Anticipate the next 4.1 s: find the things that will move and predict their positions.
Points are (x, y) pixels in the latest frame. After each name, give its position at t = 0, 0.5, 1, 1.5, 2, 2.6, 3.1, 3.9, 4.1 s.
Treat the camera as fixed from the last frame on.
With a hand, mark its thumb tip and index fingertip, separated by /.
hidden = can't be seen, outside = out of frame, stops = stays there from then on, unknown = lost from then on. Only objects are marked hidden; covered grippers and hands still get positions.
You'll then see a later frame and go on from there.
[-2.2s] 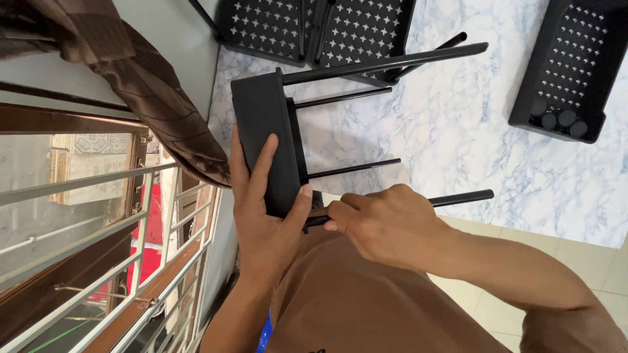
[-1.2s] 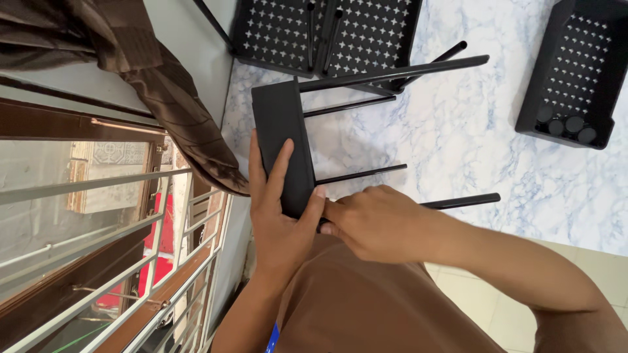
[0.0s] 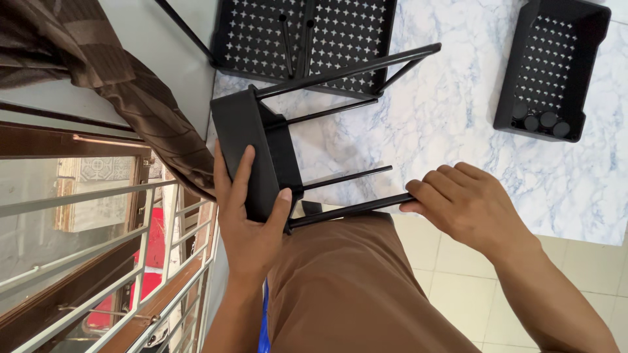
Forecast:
right hand: (402, 206)/(416, 190) (393, 214)/(401, 188) (319, 229)/(303, 211) (306, 232)/(311, 215) (327, 224)/(337, 210) (377, 215)/(389, 190) (391, 212)/(411, 211) (317, 230)/(309, 215) (306, 233)/(316, 231)

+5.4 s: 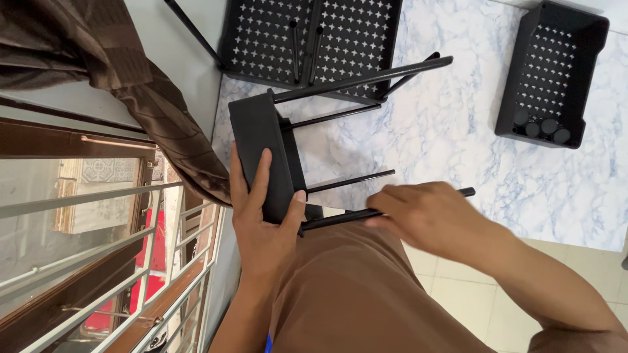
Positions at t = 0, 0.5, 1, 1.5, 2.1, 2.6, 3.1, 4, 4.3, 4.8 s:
right hand: (368, 224)/(377, 206) (395, 216)/(403, 212) (333, 237)/(335, 211) (321, 230)/(314, 216) (322, 232)/(320, 209) (329, 222)/(346, 219) (366, 219)/(371, 199) (396, 207)/(408, 191) (400, 210)/(416, 201) (366, 230)/(374, 208)

